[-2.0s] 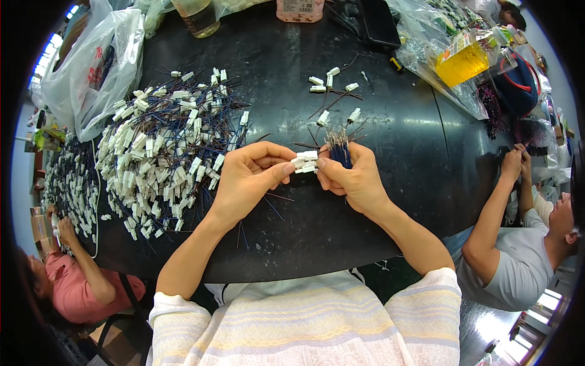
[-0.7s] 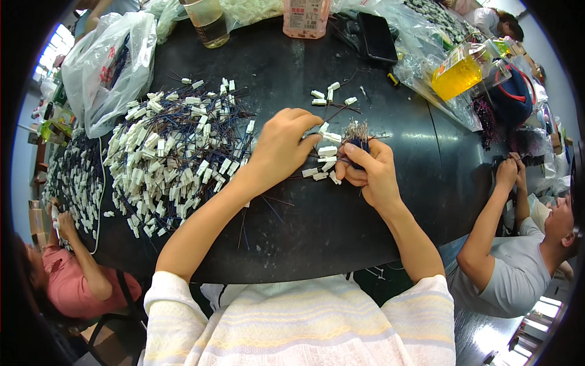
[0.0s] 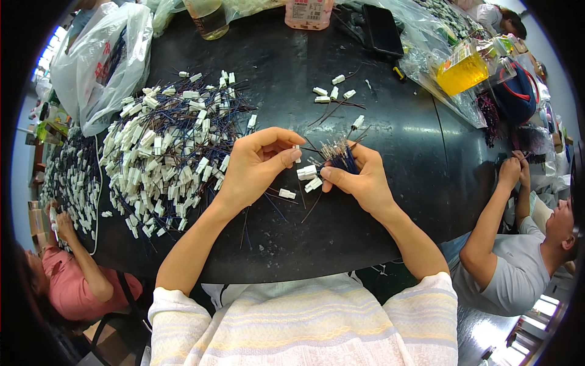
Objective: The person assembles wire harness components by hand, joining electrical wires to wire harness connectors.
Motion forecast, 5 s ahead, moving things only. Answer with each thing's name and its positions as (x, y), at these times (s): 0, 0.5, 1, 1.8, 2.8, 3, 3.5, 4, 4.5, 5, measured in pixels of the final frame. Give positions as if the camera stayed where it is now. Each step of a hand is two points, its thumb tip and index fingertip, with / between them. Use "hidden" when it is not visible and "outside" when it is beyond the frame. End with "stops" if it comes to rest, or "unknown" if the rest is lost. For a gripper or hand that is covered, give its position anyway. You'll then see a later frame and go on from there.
bundle of blue wires: (342, 157) (338, 163) (336, 162) (332, 163) (346, 163) (345, 168) (343, 174) (348, 163) (379, 136) (366, 138)
white connector with brown wire: (296, 153) (293, 163) (296, 162) (305, 169) (307, 167) (310, 167) (307, 171) (294, 173) hidden hidden
left hand: (297, 152)/(302, 143) (293, 151)/(292, 151) (288, 153)/(291, 150) (301, 169)/(302, 160) (297, 168)/(298, 156) (302, 170)/(305, 158) (312, 186)/(311, 163) (311, 174)/(312, 168) (134, 117)/(126, 100) (330, 163)/(328, 153)
right hand: (324, 169)/(327, 161) (319, 177)/(324, 171) (319, 175)/(322, 172) (318, 171)/(319, 169) (324, 174)/(329, 168) (326, 176)/(330, 170) (326, 181)/(330, 178) (325, 175)/(325, 165) (376, 129)/(368, 129) (354, 141)/(356, 145)

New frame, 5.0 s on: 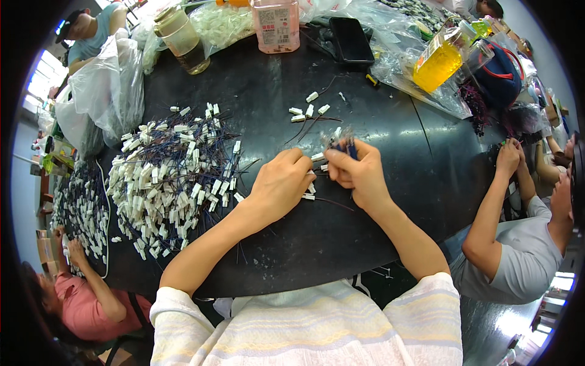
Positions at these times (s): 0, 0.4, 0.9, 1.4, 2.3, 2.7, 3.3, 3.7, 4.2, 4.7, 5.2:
bundle of blue wires: (343, 148) (326, 168) (324, 173) (323, 170) (320, 173) (318, 174) (317, 175) (313, 177) (320, 167) (318, 177) (314, 175)
white connector with brown wire: (275, 209) (275, 209) (275, 209) (275, 209) (275, 209) (275, 209) (275, 209) (275, 209) (275, 200) (266, 169) (277, 179)
white connector with brown wire: hidden (296, 176) (288, 179) (290, 184) (294, 191) (292, 192) (292, 192) (289, 199) (297, 188) (293, 198) (290, 195)
white connector with brown wire: hidden hidden (284, 196) (284, 196) (271, 176) (283, 181) (287, 186) (291, 187) (289, 183) (284, 194) (284, 190)
left hand: (314, 177)/(310, 168) (294, 180)/(293, 173) (282, 181)/(284, 178) (287, 187)/(289, 182) (273, 184)/(269, 178) (278, 184)/(278, 180) (282, 189)/(283, 181) (285, 192)/(287, 184) (270, 207)/(272, 196) (259, 165)/(262, 169) (265, 174)/(271, 183)
right hand: (332, 154)/(334, 157) (316, 175)/(319, 175) (311, 185)/(312, 182) (311, 182)/(313, 182) (308, 183)/(311, 185) (308, 184)/(310, 185) (306, 188)/(308, 181) (301, 188)/(302, 181) (307, 177)/(305, 179) (302, 188)/(303, 187) (300, 184)/(302, 186)

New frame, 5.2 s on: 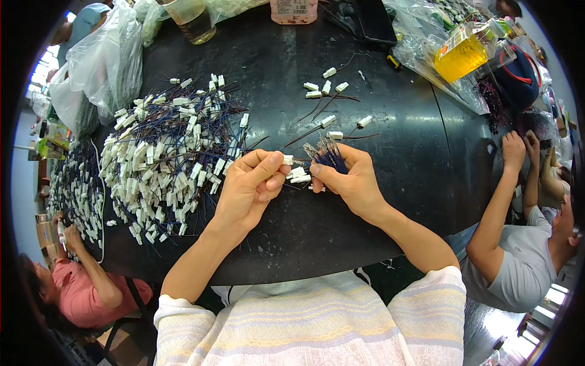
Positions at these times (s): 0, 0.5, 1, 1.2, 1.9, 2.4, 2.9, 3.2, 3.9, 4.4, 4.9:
bundle of blue wires: (329, 158) (330, 160) (335, 159) (334, 159) (367, 136) (342, 153) (339, 157) (342, 153) (382, 129) (363, 133) (338, 158)
white connector with brown wire: (288, 160) (299, 168) (304, 170) (307, 169) (332, 144) (309, 160) hidden hidden hidden hidden hidden
white connector with brown wire: (318, 188) (318, 188) (318, 188) (318, 188) (318, 188) (318, 188) (318, 188) (318, 188) (318, 188) (318, 188) (291, 170)
white connector with brown wire: (301, 178) (301, 184) (307, 181) (307, 182) (337, 161) (317, 181) (314, 185) (314, 178) hidden hidden hidden
white connector with brown wire: (295, 173) (299, 181) (305, 179) (306, 180) (341, 157) (319, 177) (313, 182) (313, 175) hidden hidden hidden
white connector with brown wire: (328, 121) (328, 121) (328, 121) (328, 121) (312, 118) (295, 155) (307, 162) (308, 158) hidden hidden hidden
left hand: (275, 155)/(281, 165) (291, 164)/(294, 169) (297, 169)/(298, 172) (300, 168)/(300, 171) (312, 118)/(313, 112) (287, 141)/(294, 144) (298, 152)/(301, 154) (304, 150)/(304, 149) (175, 119)/(163, 114) (307, 191)/(317, 176) (296, 173)/(298, 165)
right hand: (313, 167)/(314, 169) (315, 171)/(317, 171) (318, 169)/(318, 162) (317, 170)/(319, 163) (347, 146)/(349, 143) (324, 160)/(327, 161) (321, 166)/(322, 168) (322, 160)/(324, 159) (364, 128)/(355, 136) (351, 137)/(352, 138) (326, 175)/(327, 175)

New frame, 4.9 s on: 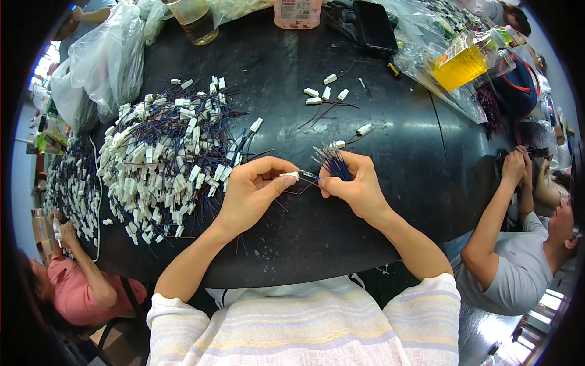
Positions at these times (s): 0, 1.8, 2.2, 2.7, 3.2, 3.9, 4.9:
bundle of blue wires: (335, 165) (340, 161) (337, 161) (338, 167) (362, 141) (328, 166) (334, 169)
white connector with brown wire: (289, 176) (313, 174) (312, 178) (313, 187) (332, 156) (302, 184) (304, 189)
white connector with brown wire: (338, 145) (297, 164) (305, 171) (312, 173) (326, 147) (296, 186) (299, 188)
white connector with brown wire: hidden hidden hidden hidden (339, 170) (291, 166) (295, 167)
left hand: (294, 178)/(296, 170) (297, 166)/(296, 161) (295, 174)/(300, 166) (302, 180)/(310, 175) (328, 173)/(336, 161) (283, 157)/(283, 162) (285, 158)/(284, 167)
right hand: (324, 181)/(324, 181) (331, 170)/(330, 170) (329, 173)/(329, 172) (328, 178)/(331, 177) (349, 150)/(348, 152) (317, 178)/(316, 177) (321, 179)/(320, 178)

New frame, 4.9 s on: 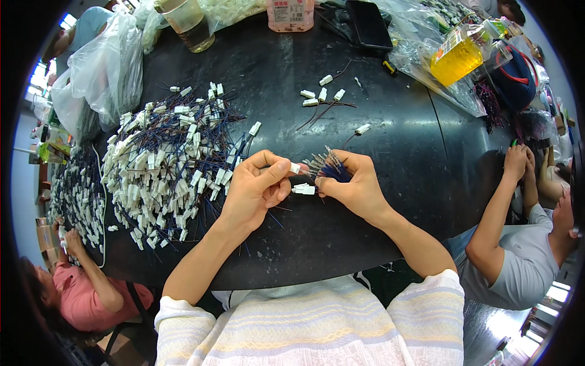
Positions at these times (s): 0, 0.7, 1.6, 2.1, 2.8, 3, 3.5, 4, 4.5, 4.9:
bundle of blue wires: (333, 169) (336, 166) (337, 170) (342, 146) (331, 160) (333, 161) (331, 162) (345, 152) (335, 158) (331, 163)
white connector with brown wire: (304, 189) (304, 187) (305, 188) (315, 162) (298, 178) (298, 178) (299, 182) (308, 164) (300, 173) (300, 186)
white connector with brown wire: (299, 189) (299, 190) (303, 196) (309, 166) hidden hidden hidden hidden hidden hidden
white connector with brown wire: (294, 168) (300, 173) (307, 173) (310, 151) (303, 169) (304, 170) (302, 173) (310, 157) (302, 166) (300, 178)
white connector with brown wire: (310, 102) (310, 102) (310, 102) (311, 102) (291, 163) (294, 165) (302, 168) (304, 155) (298, 160) hidden
white connector with brown wire: (308, 94) (308, 94) (308, 94) (308, 94) (308, 94) (308, 94) (308, 94) (308, 94) (291, 154) (302, 167)
white connector with brown wire: (323, 94) (323, 94) (323, 94) (323, 94) (323, 94) (323, 94) (323, 94) (323, 94) (299, 159) hidden
left hand: (284, 160)/(284, 169) (291, 167)/(290, 174) (296, 170)/(295, 177) (306, 106)/(308, 97) (284, 166)/(287, 160) (283, 169)/(287, 161) (288, 175)/(295, 167) (299, 102)/(306, 95) (282, 157)/(287, 146) (284, 168)/(297, 159)
right hand: (320, 180)/(320, 178) (318, 179)/(317, 175) (318, 178)/(320, 176) (334, 152)/(332, 160) (317, 169)/(317, 169) (316, 170)/(319, 171) (316, 175)/(318, 173) (329, 163)/(330, 158) (324, 167)/(322, 166) (322, 173)/(318, 172)

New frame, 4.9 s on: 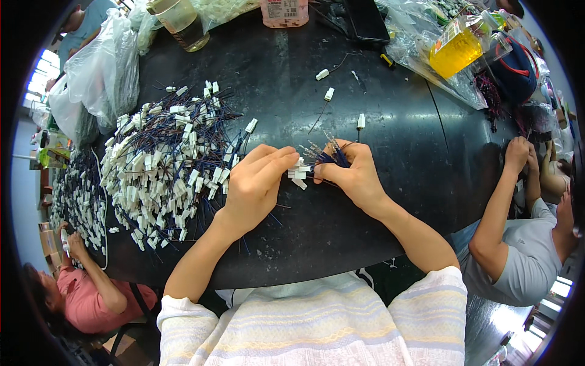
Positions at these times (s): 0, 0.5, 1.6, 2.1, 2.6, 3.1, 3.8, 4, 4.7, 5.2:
bundle of blue wires: (330, 157) (330, 156) (371, 122) (350, 133) (333, 155) (332, 159) (346, 149) (352, 134) (338, 153) (333, 162)
white connector with brown wire: (329, 94) (329, 94) (329, 94) (299, 119) (288, 160) (293, 162) (264, 147) hidden hidden hidden
white connector with brown wire: hidden hidden (300, 181) (300, 181) (300, 181) (300, 181) (300, 181) (300, 181) (292, 166) (301, 173)
left hand: (282, 164)/(294, 154) (292, 166)/(299, 155) (295, 107)/(297, 91) (303, 121)/(297, 120) (287, 144)/(281, 156) (291, 146)/(284, 160) (258, 133)/(253, 143) (235, 138)/(231, 127) (293, 173)/(292, 160) (298, 179)/(299, 168)
right hand: (321, 169)/(317, 167) (317, 167)/(313, 162) (360, 120)/(352, 122) (333, 140)/(338, 142) (315, 165)/(322, 168) (313, 168)/(319, 171) (326, 152)/(325, 154) (343, 137)/(331, 139) (325, 162)/(330, 163) (319, 174)/(324, 174)

